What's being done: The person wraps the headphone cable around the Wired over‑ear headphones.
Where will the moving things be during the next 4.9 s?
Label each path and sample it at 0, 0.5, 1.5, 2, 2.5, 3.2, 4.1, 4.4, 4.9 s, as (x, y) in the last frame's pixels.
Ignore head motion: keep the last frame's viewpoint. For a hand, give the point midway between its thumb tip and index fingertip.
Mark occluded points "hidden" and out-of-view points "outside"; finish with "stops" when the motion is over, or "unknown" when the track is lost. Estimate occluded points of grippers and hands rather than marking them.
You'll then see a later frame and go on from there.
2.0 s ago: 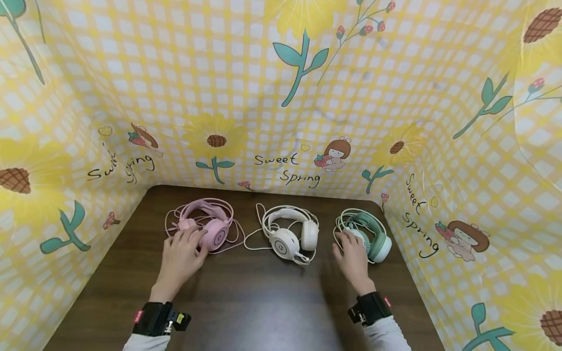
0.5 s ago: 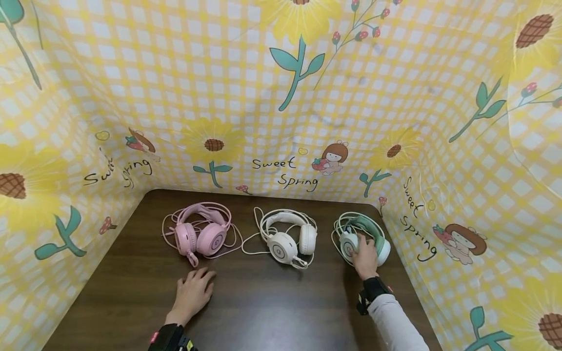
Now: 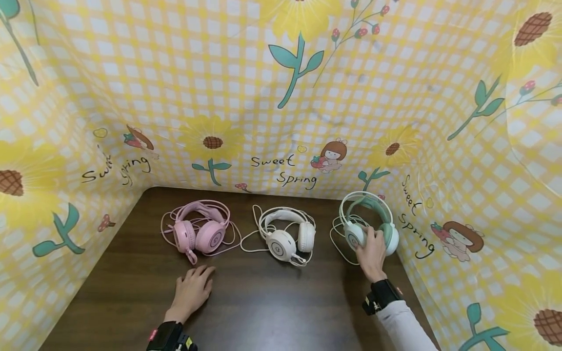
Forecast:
mint green wired headphones: (369, 223) (349, 219) (275, 252) (269, 252) (270, 253) (265, 252) (264, 253) stops
left hand: (205, 273) (214, 259) (233, 217) (231, 226) (235, 236) (219, 232) (224, 232) (228, 232) (230, 236)
right hand: (349, 235) (334, 242) (289, 280) (282, 281) (282, 283) (303, 264) (326, 249) (306, 257) (282, 249)

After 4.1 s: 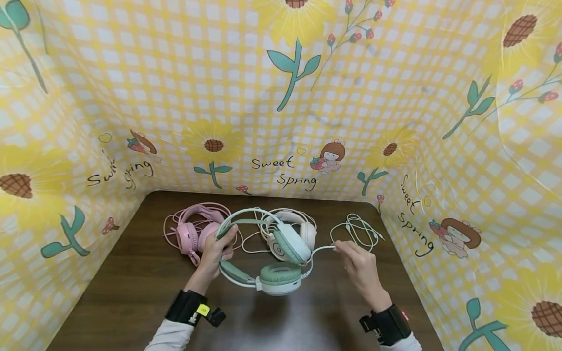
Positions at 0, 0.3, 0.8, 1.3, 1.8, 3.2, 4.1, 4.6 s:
mint green wired headphones: (265, 251) (267, 250) (268, 252) (273, 260) (273, 257) (270, 250) (264, 230) (266, 226)
left hand: (226, 232) (230, 231) (232, 235) (238, 239) (238, 238) (220, 226) (214, 219) (220, 216)
right hand: (325, 246) (306, 254) (282, 246) (278, 241) (285, 226) (305, 218) (300, 236) (280, 263)

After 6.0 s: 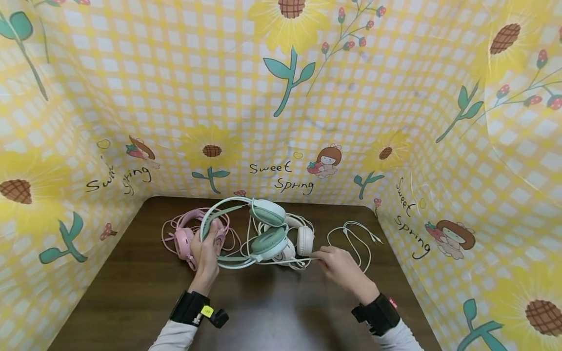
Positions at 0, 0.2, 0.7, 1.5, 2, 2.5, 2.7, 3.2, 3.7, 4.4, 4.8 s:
mint green wired headphones: (246, 233) (246, 233) (250, 237) (258, 243) (265, 249) (270, 256) (270, 257) (268, 263) (266, 264) (265, 262) (263, 255)
left hand: (207, 226) (208, 227) (214, 228) (222, 235) (231, 235) (237, 242) (238, 242) (228, 246) (229, 246) (224, 246) (217, 243)
right hand: (302, 258) (301, 256) (297, 249) (278, 253) (280, 230) (280, 227) (285, 226) (294, 229) (305, 226) (306, 225) (301, 237)

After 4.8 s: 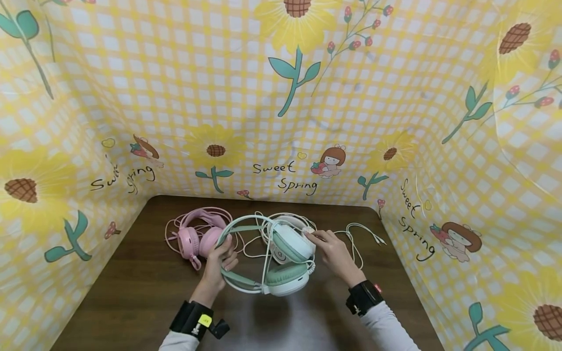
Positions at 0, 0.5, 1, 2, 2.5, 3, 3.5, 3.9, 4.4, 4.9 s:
mint green wired headphones: (266, 255) (266, 258) (268, 253) (264, 231) (259, 226) (257, 228) (245, 230) (239, 234) (250, 237) (260, 243)
left hand: (221, 243) (219, 244) (221, 240) (217, 226) (215, 222) (213, 226) (203, 232) (199, 235) (212, 229) (224, 235)
right hand: (305, 238) (309, 238) (306, 249) (294, 256) (283, 266) (276, 268) (284, 268) (293, 267) (295, 254) (289, 246)

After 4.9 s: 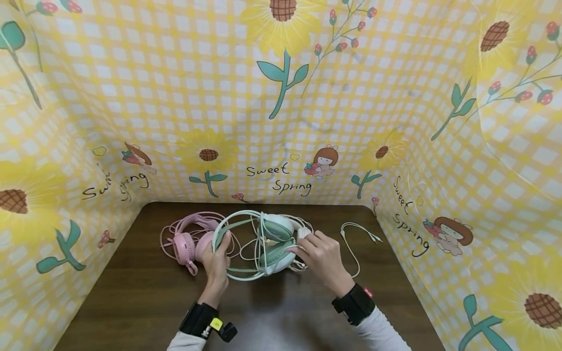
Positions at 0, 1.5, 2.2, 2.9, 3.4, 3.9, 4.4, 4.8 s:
mint green wired headphones: (255, 245) (273, 264) (272, 268) (265, 268) (261, 266) (260, 264) (262, 261) (264, 258)
left hand: (219, 238) (243, 244) (236, 249) (220, 249) (216, 247) (213, 247) (215, 246) (216, 243)
right hand: (283, 247) (276, 242) (289, 237) (303, 241) (310, 241) (319, 237) (313, 238) (313, 241)

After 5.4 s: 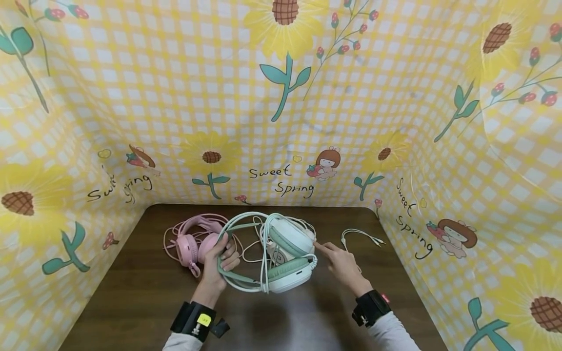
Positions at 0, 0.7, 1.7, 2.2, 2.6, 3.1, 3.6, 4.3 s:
mint green wired headphones: (266, 252) (264, 238) (256, 228) (254, 233) (251, 236) (235, 238) (241, 243) (252, 246)
left hand: (218, 240) (215, 232) (212, 226) (213, 233) (212, 233) (198, 234) (205, 240) (217, 232)
right hand: (312, 249) (307, 250) (286, 271) (277, 271) (277, 271) (289, 270) (297, 260) (302, 250)

